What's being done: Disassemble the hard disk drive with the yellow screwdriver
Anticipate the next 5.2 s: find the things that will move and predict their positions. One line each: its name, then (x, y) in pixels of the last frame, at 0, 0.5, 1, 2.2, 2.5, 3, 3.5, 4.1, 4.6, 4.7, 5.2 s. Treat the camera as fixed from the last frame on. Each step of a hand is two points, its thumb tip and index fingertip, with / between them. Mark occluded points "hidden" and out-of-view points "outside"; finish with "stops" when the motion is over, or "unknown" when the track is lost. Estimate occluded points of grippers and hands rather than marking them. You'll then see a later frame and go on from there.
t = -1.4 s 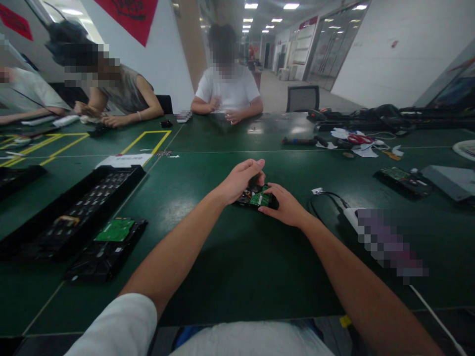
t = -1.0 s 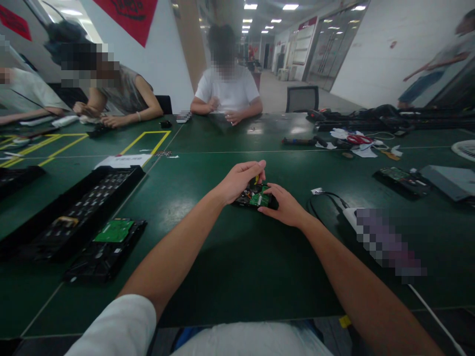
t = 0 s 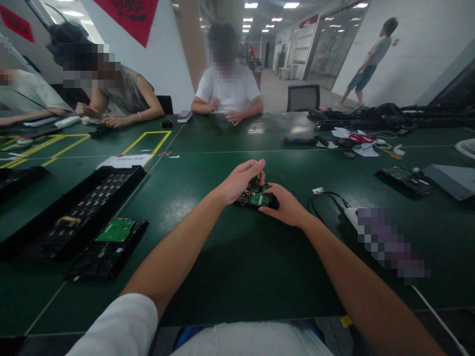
yellow and black screwdriver: (255, 181) (254, 180) (252, 180) (244, 175) (243, 176) (246, 178) (245, 178) (244, 180) (243, 182) (244, 184) (253, 199)
left hand: (264, 160)/(261, 175) (262, 157)/(267, 175) (253, 151)/(259, 172) (258, 179)/(255, 181) (256, 182)/(255, 182) (258, 185)/(257, 186) (257, 185)/(256, 185) (254, 187)/(252, 187) (251, 189)/(250, 189) (250, 191)/(252, 190) (249, 208)/(261, 200)
right hand: (262, 209)/(263, 195) (262, 209)/(263, 194) (261, 209)/(263, 195) (282, 192)/(283, 191) (282, 192)/(281, 193) (283, 191)/(283, 193) (285, 191)/(283, 191) (284, 192)/(281, 192) (284, 185)/(284, 187) (280, 188)/(278, 189) (268, 198)/(265, 198)

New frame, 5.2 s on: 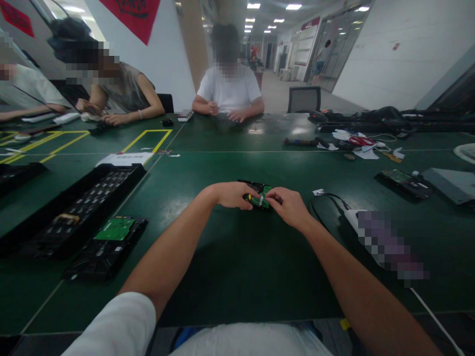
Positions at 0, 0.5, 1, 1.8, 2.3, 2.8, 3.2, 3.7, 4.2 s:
yellow and black screwdriver: (255, 200) (252, 201) (249, 201) (256, 177) (261, 179) (277, 180) (284, 177) stops
left hand: (251, 208)/(262, 200) (250, 210)/(258, 203) (247, 209)/(254, 202) (267, 180)/(271, 177) (279, 175)/(279, 177) (254, 214)/(262, 178) (256, 213)/(257, 183) (259, 219)/(249, 188) (239, 214)/(259, 186)
right hand: (269, 199)/(266, 199) (265, 203)/(264, 204) (268, 203)/(265, 205) (269, 196)/(267, 194) (262, 201)/(264, 198) (274, 190)/(275, 188) (278, 188)/(282, 176) (278, 187)/(287, 171) (278, 186)/(287, 172)

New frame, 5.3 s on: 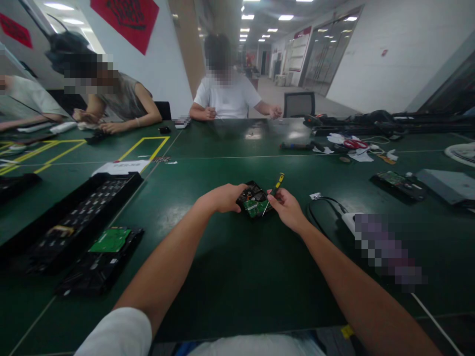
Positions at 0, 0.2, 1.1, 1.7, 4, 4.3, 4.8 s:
yellow and black screwdriver: (275, 190) (277, 189) (278, 188) (277, 189) (279, 188) (280, 186) (265, 185)

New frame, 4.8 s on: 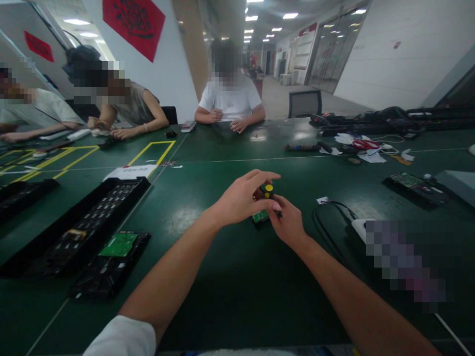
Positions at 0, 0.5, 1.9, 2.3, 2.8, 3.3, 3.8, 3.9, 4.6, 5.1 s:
yellow and black screwdriver: (268, 192) (227, 215) (236, 188) (237, 190) (237, 189) (237, 189) (237, 188) (237, 188) (242, 189) (243, 188)
left hand: (278, 201)/(278, 182) (239, 197)/(236, 203) (241, 177)/(240, 173) (243, 179)/(242, 174) (243, 179)/(242, 174) (243, 179)/(243, 174) (243, 179)/(244, 175) (243, 179)/(244, 175) (253, 194)/(265, 183) (249, 190)/(261, 182)
right hand: (268, 205)/(265, 197) (274, 199)/(273, 195) stops

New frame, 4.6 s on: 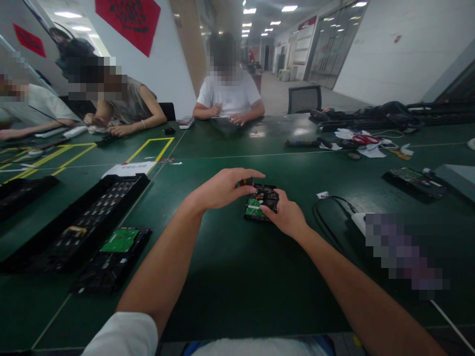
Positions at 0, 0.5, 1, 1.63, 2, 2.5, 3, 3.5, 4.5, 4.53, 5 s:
left hand: (255, 188)/(266, 178) (250, 185)/(262, 176) (252, 184)/(258, 172) (260, 176)/(257, 183) (262, 178)/(264, 182) (258, 175)/(261, 184) (255, 174)/(257, 179) (256, 173)/(255, 178) (255, 174)/(257, 182) (255, 174)/(257, 184) (257, 173)/(259, 180)
right hand: (264, 206)/(275, 191) (264, 205)/(274, 191) (264, 205)/(273, 192) (264, 206)/(272, 192) (265, 204)/(273, 190) (264, 206)/(273, 188) (265, 207)/(272, 190) (266, 207)/(270, 200) (266, 207)/(270, 199) (266, 207)/(270, 198) (266, 206)/(270, 193)

